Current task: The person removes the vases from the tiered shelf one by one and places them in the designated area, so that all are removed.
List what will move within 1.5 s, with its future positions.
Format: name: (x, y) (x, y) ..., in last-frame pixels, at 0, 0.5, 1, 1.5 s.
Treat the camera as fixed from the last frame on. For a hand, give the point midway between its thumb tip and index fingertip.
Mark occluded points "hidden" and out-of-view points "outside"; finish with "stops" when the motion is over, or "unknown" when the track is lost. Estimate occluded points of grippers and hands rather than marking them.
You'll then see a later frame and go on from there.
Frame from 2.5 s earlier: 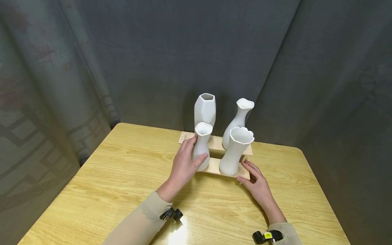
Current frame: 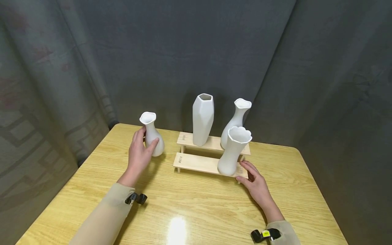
small white bulb vase with wavy rim: (152, 135) (151, 132) (161, 134) (164, 134)
left hand: (153, 134) (152, 131) (161, 132) (165, 132)

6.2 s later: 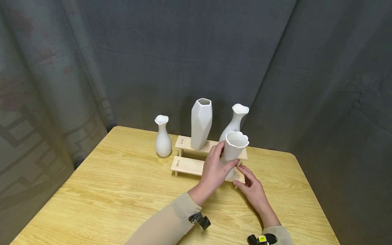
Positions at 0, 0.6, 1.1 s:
white flared vase with scalloped rim: (230, 157) (226, 158) (201, 159)
left hand: (236, 151) (230, 153) (204, 154)

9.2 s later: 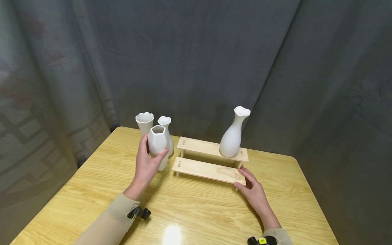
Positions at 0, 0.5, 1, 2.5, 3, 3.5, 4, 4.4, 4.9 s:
tall white bulb vase with wavy rim: (234, 133) (234, 133) (234, 133) (234, 133) (234, 133) (234, 132) (234, 133) (233, 133) (226, 136)
left hand: (160, 142) (161, 144) (162, 146) (217, 132) (234, 127) (238, 130) (238, 132) (237, 132) (231, 137)

